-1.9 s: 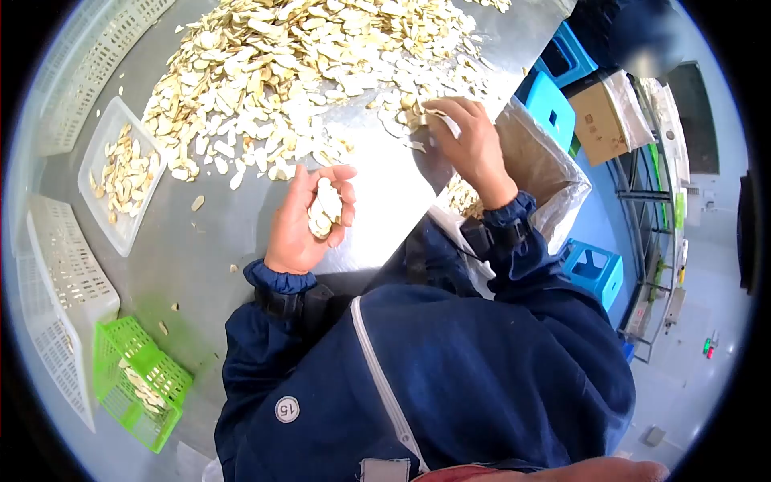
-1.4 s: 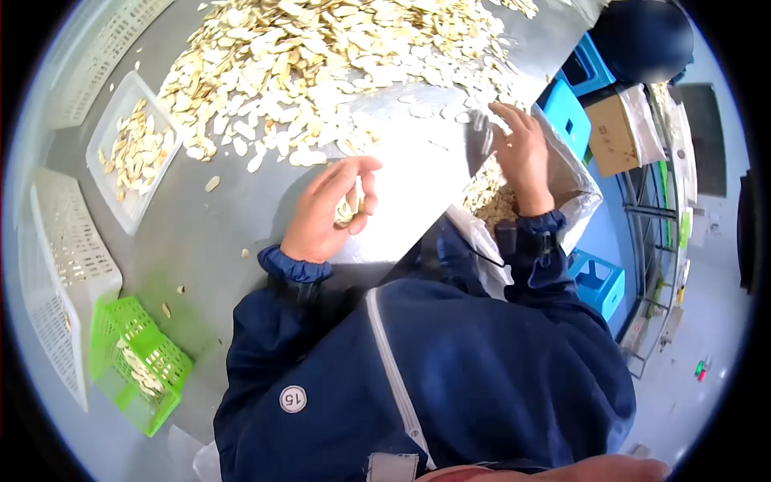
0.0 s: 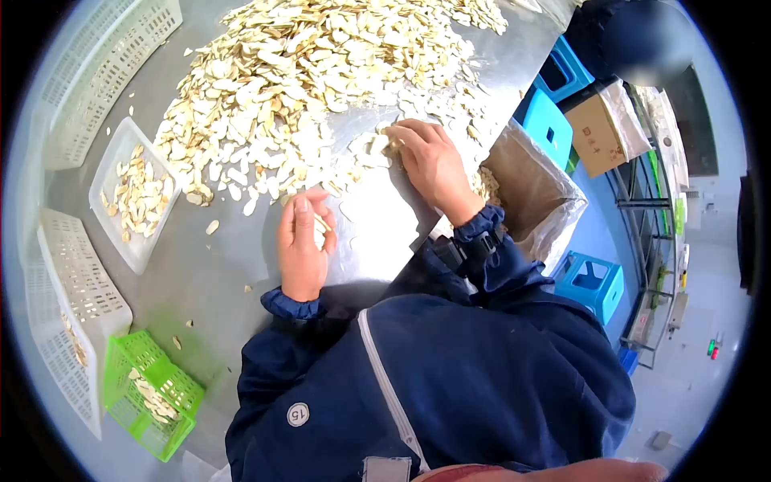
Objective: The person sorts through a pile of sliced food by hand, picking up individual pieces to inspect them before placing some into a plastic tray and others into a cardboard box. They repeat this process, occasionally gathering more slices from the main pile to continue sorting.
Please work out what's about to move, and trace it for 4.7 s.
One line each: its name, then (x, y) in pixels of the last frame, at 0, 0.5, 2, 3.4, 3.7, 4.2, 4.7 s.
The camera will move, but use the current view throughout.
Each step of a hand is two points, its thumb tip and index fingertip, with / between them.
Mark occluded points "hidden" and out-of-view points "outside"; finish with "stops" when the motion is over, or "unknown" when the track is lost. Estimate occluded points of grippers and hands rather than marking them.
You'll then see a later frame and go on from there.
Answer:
handful of pale dried slices: (319, 231) (340, 258) (292, 253) (292, 250) (299, 245) stops
left hand: (299, 199)/(325, 194) (334, 221)/(352, 217) (281, 221)/(303, 227) (280, 219)/(300, 223) (288, 212)/(308, 217) stops
right hand: (404, 148)/(393, 133) (437, 136)/(431, 115) (287, 117)/(283, 93) (305, 192)/(288, 173) (391, 133)/(380, 117) (388, 112)/(388, 106) (187, 152)/(184, 128)

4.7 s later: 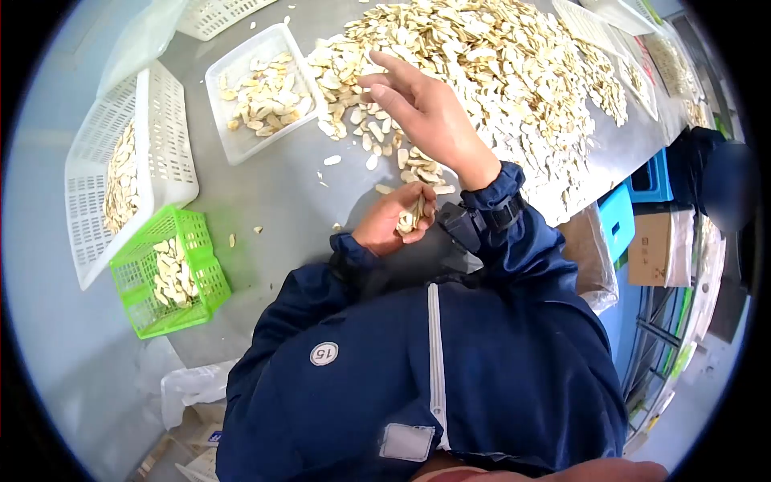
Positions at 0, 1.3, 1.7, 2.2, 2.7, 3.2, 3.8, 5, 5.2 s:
right hand: (380, 95)/(377, 72) (505, 166)/(500, 146) (477, 190)/(479, 172) (502, 193)/(509, 171) (560, 217)/(563, 211) (487, 196)/(494, 182) (482, 184)/(486, 166) (517, 169)/(514, 155) (490, 168)/(488, 151)

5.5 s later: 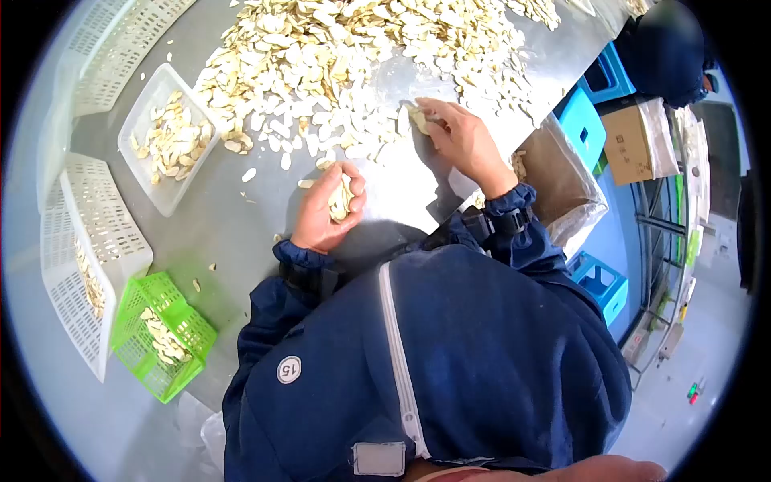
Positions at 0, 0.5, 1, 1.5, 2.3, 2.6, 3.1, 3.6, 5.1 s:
handful of pale dried slices: (340, 198) (339, 198) (339, 198) (339, 198) (342, 199) (338, 200) (326, 195) (332, 204) (350, 212)
left hand: (333, 166)/(352, 174) (330, 168)/(349, 175) (333, 167)/(351, 173) (333, 166)/(352, 173) (330, 167)/(353, 174) (329, 169)/(348, 175) (315, 167)/(331, 171) (332, 176)/(347, 189) (353, 182)/(365, 196)
right hand: (427, 124)/(419, 105) (383, 151)/(376, 140) (422, 125)/(409, 115) (441, 127)/(447, 117) (413, 137)/(417, 129) (416, 132)/(413, 117) (406, 135)/(399, 120) (351, 141)/(350, 130) (489, 128)/(489, 112)

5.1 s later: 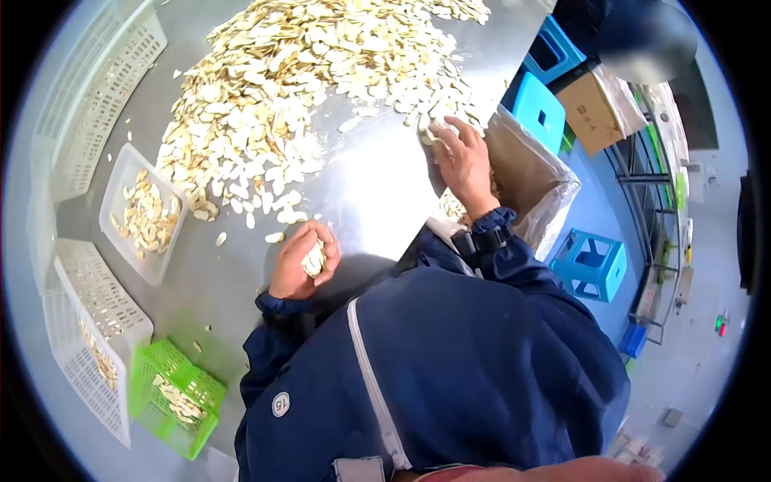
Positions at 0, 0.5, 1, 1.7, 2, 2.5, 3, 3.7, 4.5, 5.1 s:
right hand: (433, 143)/(429, 128) (445, 142)/(447, 133) (441, 97)/(440, 82) (357, 119)/(343, 107) (380, 103)/(372, 91) (326, 107)/(323, 100) (203, 169)/(188, 156) (376, 140)/(369, 126) (366, 140)/(359, 120) (361, 162)/(350, 152)

